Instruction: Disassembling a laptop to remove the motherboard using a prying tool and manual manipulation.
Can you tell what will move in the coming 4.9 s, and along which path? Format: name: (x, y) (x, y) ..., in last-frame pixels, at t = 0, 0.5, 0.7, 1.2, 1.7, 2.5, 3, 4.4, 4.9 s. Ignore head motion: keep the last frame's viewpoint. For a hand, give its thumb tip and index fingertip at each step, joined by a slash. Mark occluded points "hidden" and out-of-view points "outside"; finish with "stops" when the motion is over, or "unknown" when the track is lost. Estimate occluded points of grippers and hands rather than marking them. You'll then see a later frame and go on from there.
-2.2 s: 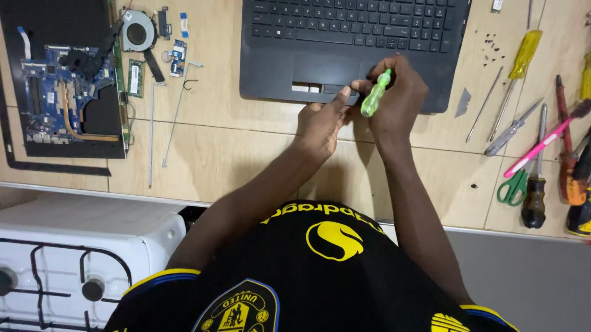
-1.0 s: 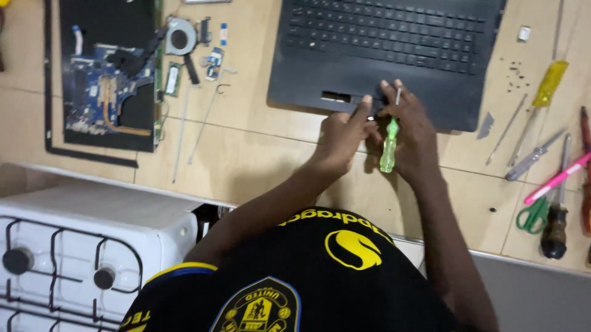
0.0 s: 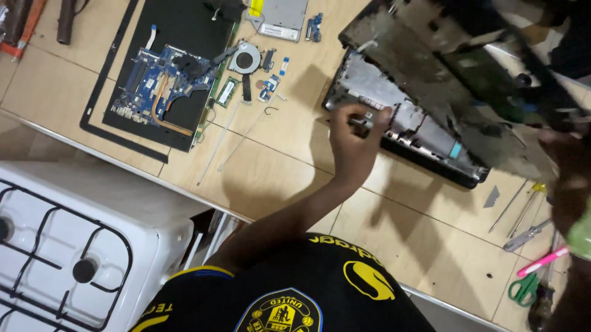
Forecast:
green-handled screwdriver: (582, 235) (476, 157) (437, 128) (324, 149) (320, 150) (323, 130) (311, 131) (175, 56) (177, 68)
laptop keyboard top case: (480, 83) (430, 84) (363, 82) (287, 96) (281, 94) (295, 83) (285, 85) (270, 92) (270, 92)
blue motherboard with copper heat pipe: (159, 87) (159, 87) (159, 87) (159, 87) (159, 87) (159, 87) (159, 87) (144, 87) (149, 86)
jagged black plastic bracket: (214, 63) (214, 63) (214, 63) (214, 63) (214, 63) (214, 63) (214, 63) hidden (223, 49)
left hand: (391, 114)/(373, 115) (364, 93)/(335, 70) (305, 77)/(277, 65) (231, 89)/(219, 84) (228, 91)/(220, 84) (241, 76)/(234, 65) (227, 79)/(222, 72) (147, 107)/(111, 114) (130, 105)/(114, 120)
right hand: (554, 160)/(584, 130) (450, 107)/(498, 98) (390, 100)/(425, 105) (309, 128)/(329, 135) (306, 133)/(325, 139) (312, 115)/(334, 120) (302, 116)/(323, 120) (176, 64)/(187, 53) (183, 79)/(186, 52)

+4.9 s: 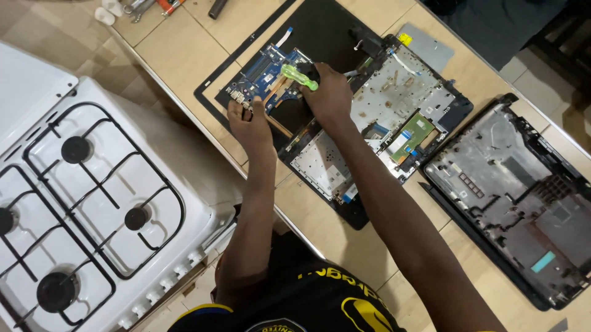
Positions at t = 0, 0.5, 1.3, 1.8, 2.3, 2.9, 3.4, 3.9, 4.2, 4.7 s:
green-handled screwdriver: (301, 77) (305, 79) (308, 75) (308, 73) (308, 77) (465, 135) (548, 233) (512, 303) (488, 323) (495, 320)
blue motherboard with copper heat pipe: (270, 83) (271, 82) (266, 79) (255, 83) (227, 88) (384, 117) (478, 179) (467, 261) (460, 284) (467, 286)
jagged black plastic bracket: (347, 76) (347, 76) hidden hidden hidden hidden (337, 84) stops
left hand: (258, 99)/(232, 103) (258, 87)/(222, 103) (248, 97)/(239, 97) (231, 104)/(225, 102) (197, 121)/(188, 115) (333, 91)/(338, 83) (430, 137)/(436, 125) (432, 223)/(429, 205) (429, 243)/(432, 224) (431, 243)/(434, 228)
right hand: (302, 89)/(315, 67) (303, 90)/(318, 66) (302, 85)/(317, 66) (309, 86)/(321, 64) (310, 86)/(324, 65) (431, 140)/(431, 144) (500, 216)/(500, 214) (485, 296)/(489, 298) (463, 318)/(471, 318) (469, 315)/(476, 319)

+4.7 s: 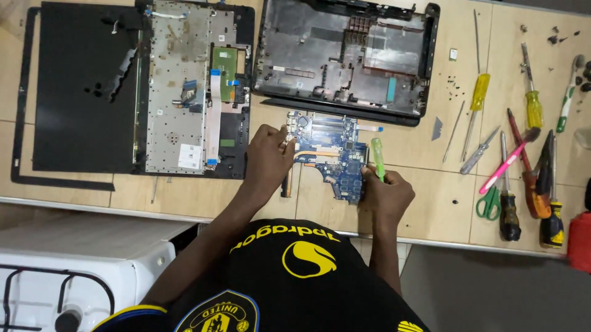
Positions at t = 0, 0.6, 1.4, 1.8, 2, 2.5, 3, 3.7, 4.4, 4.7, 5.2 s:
green-handled screwdriver: (379, 160) (427, 121) (408, 127) (384, 129) stops
small grey metal blade: (437, 129) (437, 129) (437, 129) (437, 129) (437, 129) (437, 129) (437, 129) (437, 129) (437, 123) (440, 116) (411, 134)
left hand: (291, 142)/(287, 129) (285, 106)/(291, 91) (345, 150)/(350, 126) (350, 153)/(353, 126) (348, 153)/(352, 127) (349, 150)/(351, 127) (349, 148)/(351, 127) (351, 145)/(352, 124) (355, 143)/(345, 106) (326, 132)/(313, 99) (297, 129)/(274, 113)
right hand: (361, 172)/(370, 171) (409, 127)/(401, 139) (398, 128)/(397, 129) (376, 133)/(390, 121) (375, 133)/(388, 122) (375, 130)/(392, 120) (376, 132)/(393, 119) (446, 135)/(451, 130) (433, 136)/(465, 126) (441, 127)/(444, 125) (366, 156)/(367, 159)

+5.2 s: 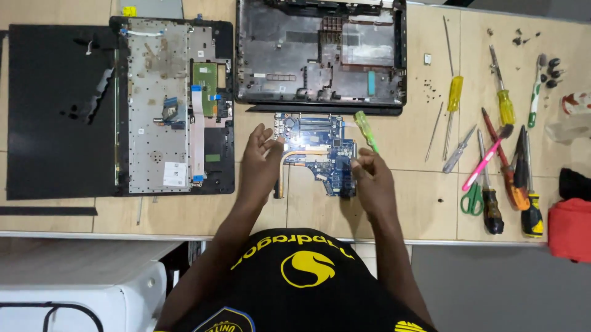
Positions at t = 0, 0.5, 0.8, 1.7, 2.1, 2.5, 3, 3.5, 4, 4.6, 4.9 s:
small grey metal blade: (394, 137) (362, 161) (359, 160) (308, 149) (304, 146) (304, 145) (303, 145) hidden hidden hidden hidden
left hand: (282, 140)/(258, 125) (300, 143)/(274, 121) (293, 158)/(274, 131) (303, 147)/(296, 130) stops
right hand: (352, 162)/(353, 164) (358, 159)/(355, 162) (357, 161)/(357, 163) (314, 150)/(313, 143) (307, 148)/(309, 143) (309, 146)/(310, 141) (308, 142)/(312, 139) (311, 143)/(307, 146) (310, 143)/(309, 150) (307, 145)/(307, 143) (314, 145)/(312, 141)

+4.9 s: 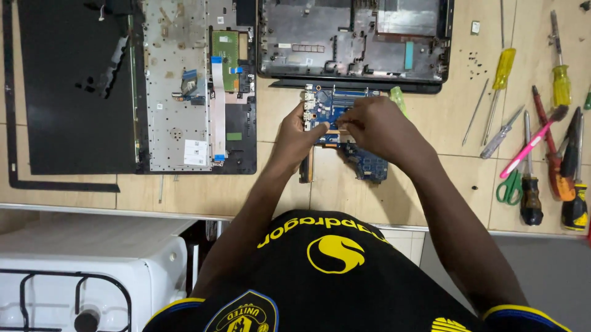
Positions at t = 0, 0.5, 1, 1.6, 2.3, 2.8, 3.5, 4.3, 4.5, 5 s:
right hand: (343, 126)/(341, 123) (333, 127)/(335, 126) (336, 124)/(352, 115) (335, 123)/(336, 134) (338, 121)/(333, 121) (335, 127)/(338, 119) (339, 126)/(336, 114) (341, 124)/(347, 118) (337, 124)/(343, 124) (344, 120)/(338, 124)

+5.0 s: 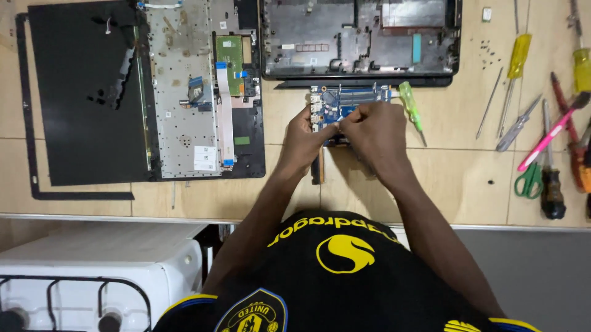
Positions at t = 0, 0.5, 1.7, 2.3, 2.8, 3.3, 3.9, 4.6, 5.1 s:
right hand: (354, 121)/(348, 126) (344, 120)/(346, 126) (344, 116)/(348, 130) (342, 124)/(343, 127) (346, 123)/(352, 102) (347, 122)/(348, 116) (342, 120)/(340, 128) (357, 111)/(353, 109) (353, 136)/(355, 136)

